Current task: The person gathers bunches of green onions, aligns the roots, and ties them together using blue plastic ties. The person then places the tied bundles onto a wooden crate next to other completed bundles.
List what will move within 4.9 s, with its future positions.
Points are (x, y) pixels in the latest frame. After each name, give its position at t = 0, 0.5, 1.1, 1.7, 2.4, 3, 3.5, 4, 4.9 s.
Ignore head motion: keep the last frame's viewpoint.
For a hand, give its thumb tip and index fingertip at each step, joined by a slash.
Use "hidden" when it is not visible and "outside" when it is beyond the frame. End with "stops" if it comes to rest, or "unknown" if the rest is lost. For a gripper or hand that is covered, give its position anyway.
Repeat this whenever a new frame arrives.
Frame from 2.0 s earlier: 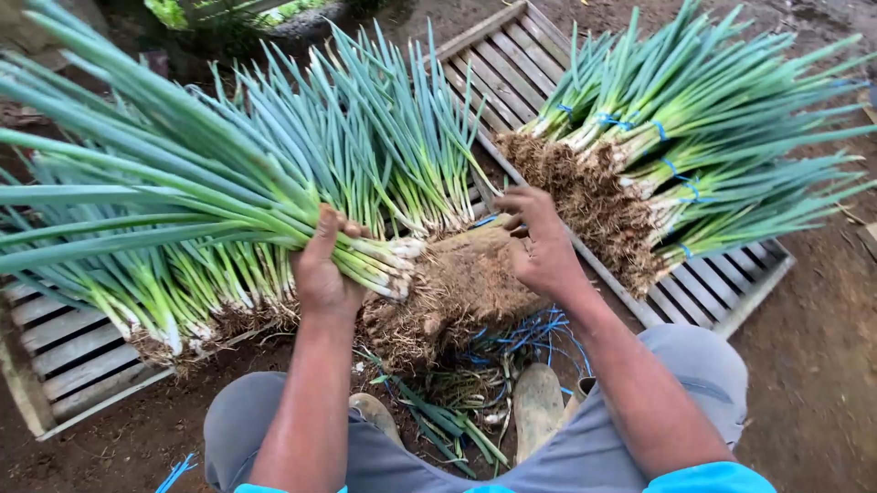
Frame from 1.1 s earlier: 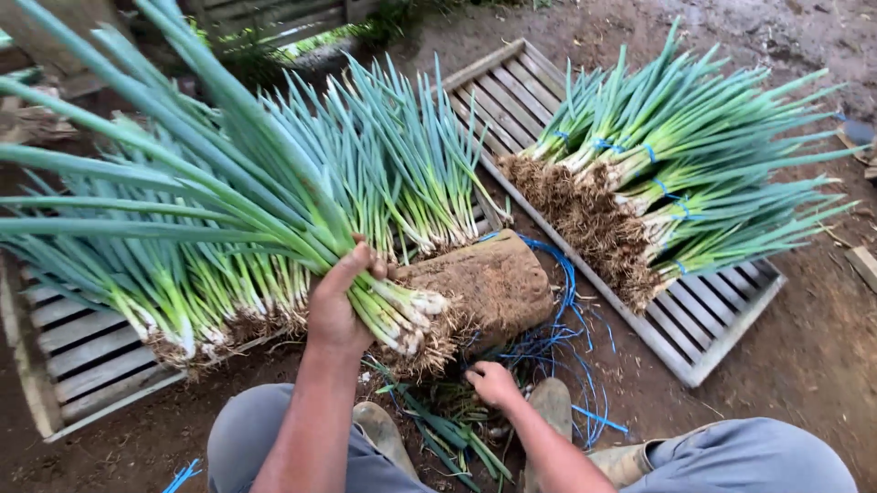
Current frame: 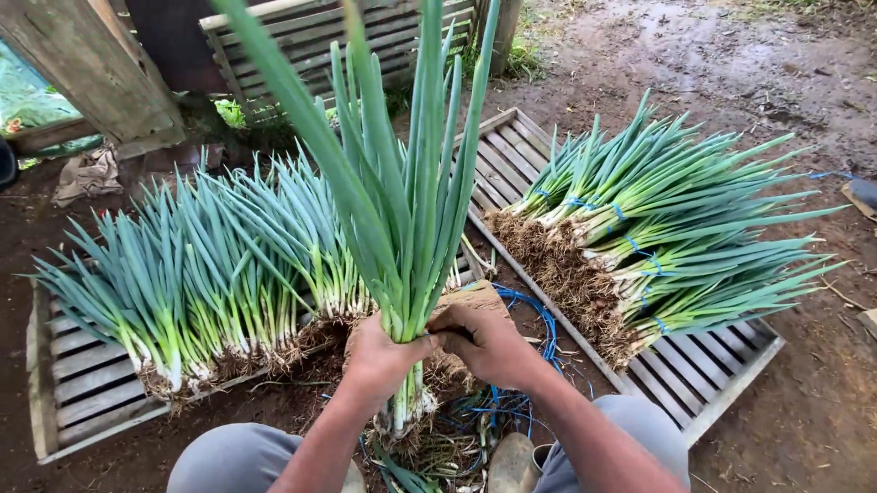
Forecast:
bunch of green onions: (403, 267) (340, 240) (375, 236) (412, 243) (421, 251) (467, 258) (517, 281) (529, 292) (467, 259)
blue plastic tie: (450, 313) (448, 314) (416, 337) (448, 295) (449, 311) (388, 347) (453, 321) (453, 327) (423, 328)
left hand: (439, 344)/(433, 324) (390, 314)/(385, 296) (412, 319)/(404, 297) (442, 313)/(434, 293) (446, 332)/(440, 303) (452, 334)/(439, 317) (450, 361)/(434, 320) (448, 350)/(446, 320) (446, 339)/(437, 335)
right hand: (439, 339)/(432, 332) (529, 314)/(516, 316) (498, 326)/(487, 296) (464, 300)/(479, 312) (457, 311)/(458, 327) (427, 323)/(426, 334) (441, 310)/(446, 307) (431, 299)/(438, 295) (395, 294)/(393, 289)

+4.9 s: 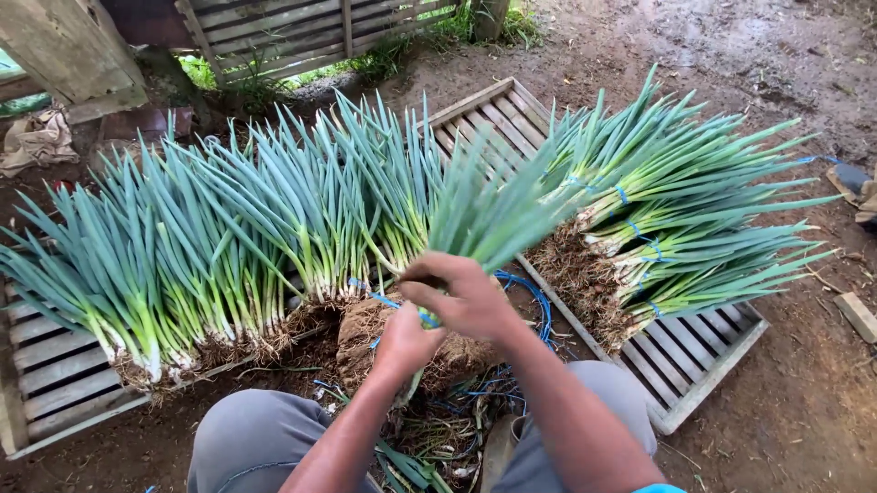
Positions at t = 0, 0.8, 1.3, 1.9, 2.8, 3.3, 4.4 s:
bunch of green onions: (473, 246) (408, 244) (402, 242) (418, 245) (425, 255) (423, 259) (426, 262)
blue plastic tie: (426, 319) (407, 310) (402, 302) (421, 308) (432, 315) (433, 320) (433, 322)
left hand: (448, 328)/(437, 322) (431, 321)/(435, 302) (446, 311)/(427, 289) (405, 296)/(422, 284) (417, 319)/(423, 299) (419, 323)/(421, 302) (411, 325)/(419, 326)
right hand: (401, 287)/(397, 281) (434, 299)/(430, 304) (437, 300)/(434, 300) (430, 306)/(429, 309) (445, 310)/(437, 309) (448, 315)/(437, 315) (444, 314)/(439, 317)

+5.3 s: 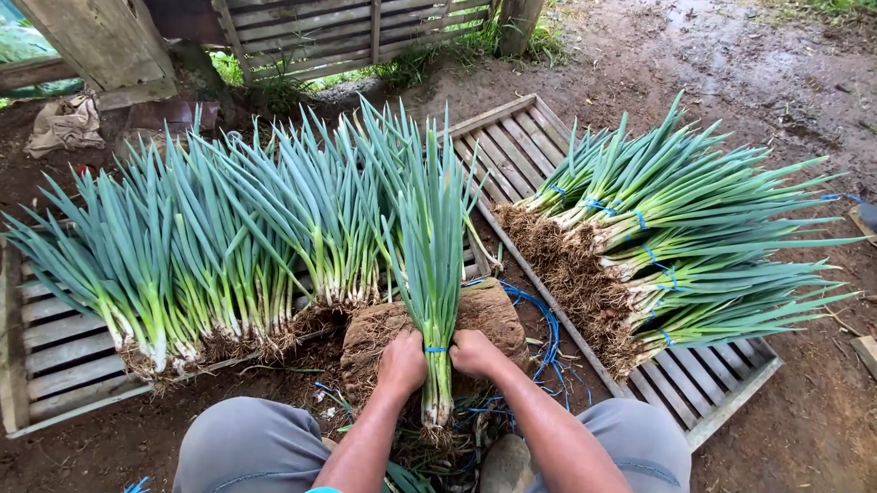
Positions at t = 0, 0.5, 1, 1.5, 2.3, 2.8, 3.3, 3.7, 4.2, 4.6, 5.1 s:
left hand: (419, 351)/(420, 352) (411, 350)/(417, 349) (423, 342)/(423, 352) (444, 348)/(426, 354) (442, 345)/(428, 349) (441, 342)/(435, 350) (430, 339)/(432, 343) (431, 339)/(435, 338) (430, 341)/(438, 336) (430, 343)/(436, 339) (434, 344)/(435, 344)
right hand: (451, 349)/(455, 353) (451, 350)/(453, 355) (451, 347)/(455, 348) (450, 353)/(456, 355) (454, 347)/(457, 346) (438, 341)/(442, 337) (440, 335)/(441, 332) (437, 340)/(436, 337) (440, 337)/(442, 339) (429, 341)/(436, 338) (433, 336)/(431, 332)

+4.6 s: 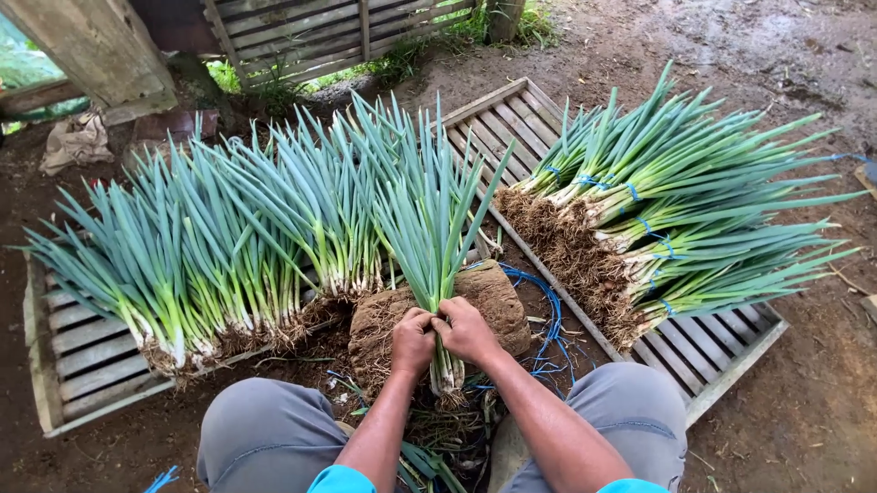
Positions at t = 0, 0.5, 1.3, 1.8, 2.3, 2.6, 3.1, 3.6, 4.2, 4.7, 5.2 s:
left hand: (434, 326)/(440, 322) (438, 327)/(440, 327) (436, 320)/(431, 323) (440, 326)/(435, 333) (450, 328)/(443, 339) (432, 329)/(429, 334) (427, 331)/(421, 334) (430, 331)/(426, 332) (426, 328)/(423, 329) (428, 331)/(432, 327) (435, 315)/(433, 325)
right hand: (432, 323)/(438, 320) (437, 318)/(435, 315) (444, 330)/(447, 326) (441, 331)/(441, 319) (441, 325)/(434, 321) (440, 326)/(439, 323) (448, 332)/(448, 329) (453, 336)/(447, 329) (444, 328)/(435, 333) stops

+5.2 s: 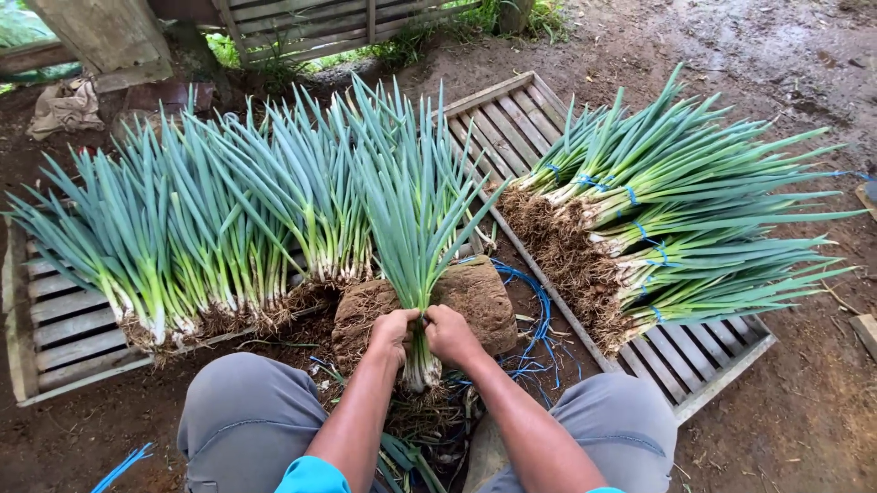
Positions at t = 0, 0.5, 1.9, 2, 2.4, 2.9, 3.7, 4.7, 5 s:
left hand: (421, 307)/(419, 317) (427, 312)/(424, 312) (420, 316)/(418, 316) (419, 316)/(418, 316) (418, 322)/(418, 323) (419, 324)/(416, 322) (415, 322)/(416, 317) (411, 324)/(410, 323) (408, 325)/(406, 326)

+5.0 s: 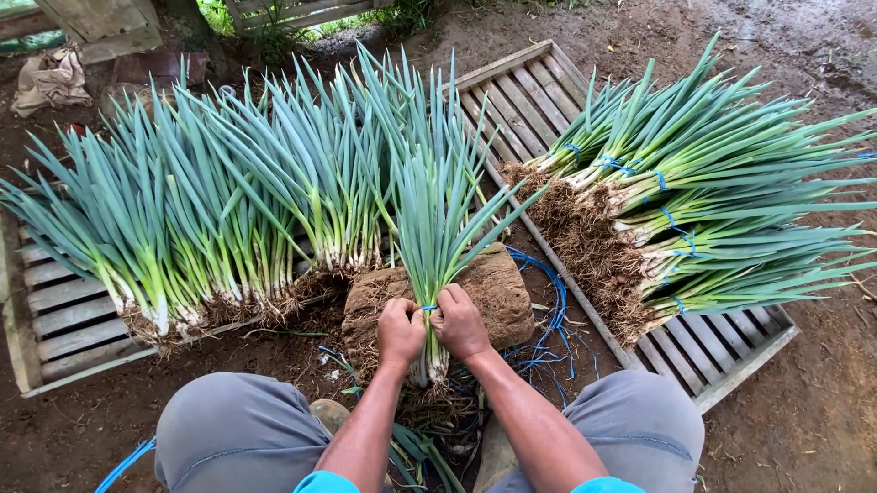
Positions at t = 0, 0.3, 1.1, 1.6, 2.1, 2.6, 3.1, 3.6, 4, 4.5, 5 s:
bunch of green onions: (429, 253) (428, 251) (444, 227) (526, 190) (627, 136) (745, 166) (730, 168) (732, 158) (729, 154) (723, 171) (723, 171)
blue plastic tie: (429, 308) (426, 306) (469, 299) (518, 259) (585, 190) (683, 182) stops
left hand: (421, 313)/(419, 314) (416, 310)/(413, 308) (453, 265)/(438, 261) (490, 230)/(483, 221) (518, 198)/(523, 176) (488, 217)/(494, 201) (492, 231)/(494, 213) (495, 233)/(496, 220) (490, 234)/(493, 227) (438, 243)/(445, 229) (346, 273)/(330, 258)
right hand: (441, 314)/(440, 308) (440, 310)/(439, 302) (437, 302)/(457, 260) (494, 253)/(511, 206) (577, 194)/(600, 168) (687, 182)/(721, 199) (684, 186)/(732, 206) (670, 176)/(717, 173) (671, 176)/(716, 177) (694, 194)/(688, 185) (539, 230)/(519, 203)

